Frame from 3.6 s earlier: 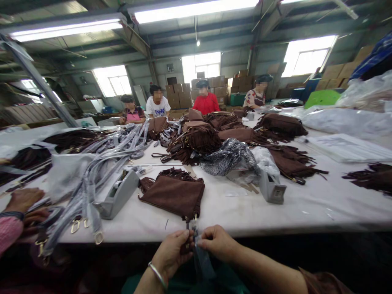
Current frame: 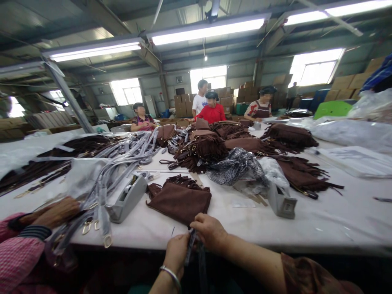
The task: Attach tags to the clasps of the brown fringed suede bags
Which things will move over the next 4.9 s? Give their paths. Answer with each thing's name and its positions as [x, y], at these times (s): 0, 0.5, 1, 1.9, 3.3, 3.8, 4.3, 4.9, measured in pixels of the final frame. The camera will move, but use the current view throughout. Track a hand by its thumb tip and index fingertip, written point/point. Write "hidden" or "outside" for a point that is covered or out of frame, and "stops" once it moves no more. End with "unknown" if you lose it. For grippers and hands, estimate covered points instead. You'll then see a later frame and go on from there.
left hand: [192, 230]/[194, 240] [193, 234]/[194, 240] [190, 234]/[192, 245] [187, 236]/[191, 245] [188, 235]/[193, 242] [188, 244]/[191, 247] [186, 245]/[189, 235] [189, 237]/[191, 242]
right hand: [198, 235]/[192, 231] [194, 237]/[193, 234] [195, 236]/[194, 233] [203, 238]/[198, 229] [283, 220]/[283, 224] [194, 236]/[195, 240] [194, 237]/[196, 242] [197, 240]/[193, 244]

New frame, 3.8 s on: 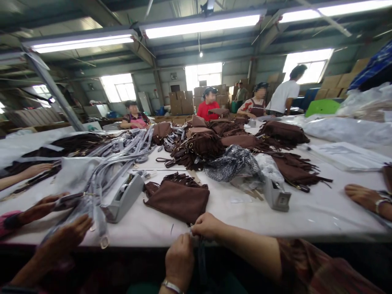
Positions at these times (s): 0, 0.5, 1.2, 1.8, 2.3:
left hand: [187, 241]/[190, 244] [185, 242]/[188, 232] [188, 234]/[191, 238] [189, 237]/[192, 248] [190, 245]/[190, 249]
right hand: [193, 232]/[194, 237] [193, 233]/[196, 238] [196, 236]/[192, 241] [198, 231]/[194, 233] [190, 229]/[179, 230]

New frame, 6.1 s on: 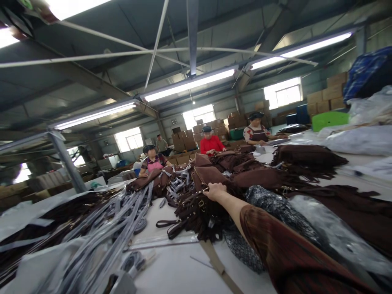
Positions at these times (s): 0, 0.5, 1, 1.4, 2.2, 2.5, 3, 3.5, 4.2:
brown fringed suede bag: [209, 178] [210, 179] [204, 228] outside outside outside outside outside outside
right hand: [204, 192]/[210, 188] [208, 192]/[205, 192] [213, 255]/[207, 262] outside outside outside outside outside outside

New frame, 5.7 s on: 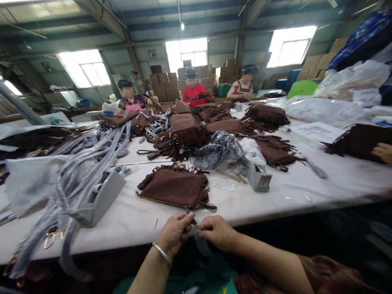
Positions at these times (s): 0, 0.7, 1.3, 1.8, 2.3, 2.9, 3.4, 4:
right hand: [202, 236]/[203, 239] [202, 235]/[202, 238] [200, 236]/[203, 237] [200, 236]/[203, 236] [197, 233]/[202, 237] [191, 224]/[194, 228] [190, 217]/[194, 222] [191, 214]/[195, 217]

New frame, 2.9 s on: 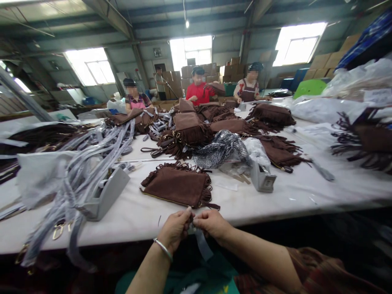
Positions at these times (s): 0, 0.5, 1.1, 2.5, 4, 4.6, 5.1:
translucent plastic tag strip: [201, 240] [201, 237] [203, 231] [189, 216] [175, 226] [168, 233] [172, 228]
left hand: [194, 208]/[193, 217] [195, 208]/[191, 215] [194, 216]/[194, 219] [191, 218]/[191, 225] [175, 223]/[173, 230] [167, 226]/[171, 231] [169, 223]/[173, 228]
right hand: [194, 222]/[197, 225] [192, 214]/[197, 220] [194, 212]/[198, 215] [195, 218]/[191, 219] [184, 215]/[181, 212] [183, 215]/[179, 213] [183, 217]/[179, 215]

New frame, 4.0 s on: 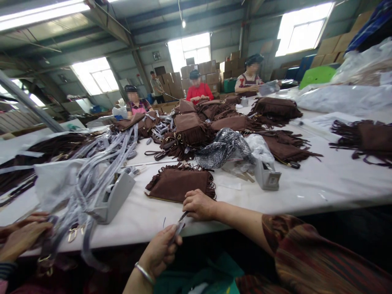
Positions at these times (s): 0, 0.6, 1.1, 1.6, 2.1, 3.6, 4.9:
translucent plastic tag strip: [179, 228] [172, 234] [176, 230] [182, 231] [196, 218] [194, 211] [194, 214]
left hand: [178, 225]/[177, 232] [171, 228]/[175, 232] [173, 225]/[178, 229] [186, 219]/[186, 226] [197, 212]/[200, 216] [194, 215]/[196, 218] [193, 212]/[196, 219]
right hand: [187, 217]/[184, 213] [186, 216]/[183, 215] [187, 218]/[183, 216] [196, 213]/[190, 207] [204, 209]/[201, 211] [199, 205]/[196, 206] [197, 213]/[194, 212]

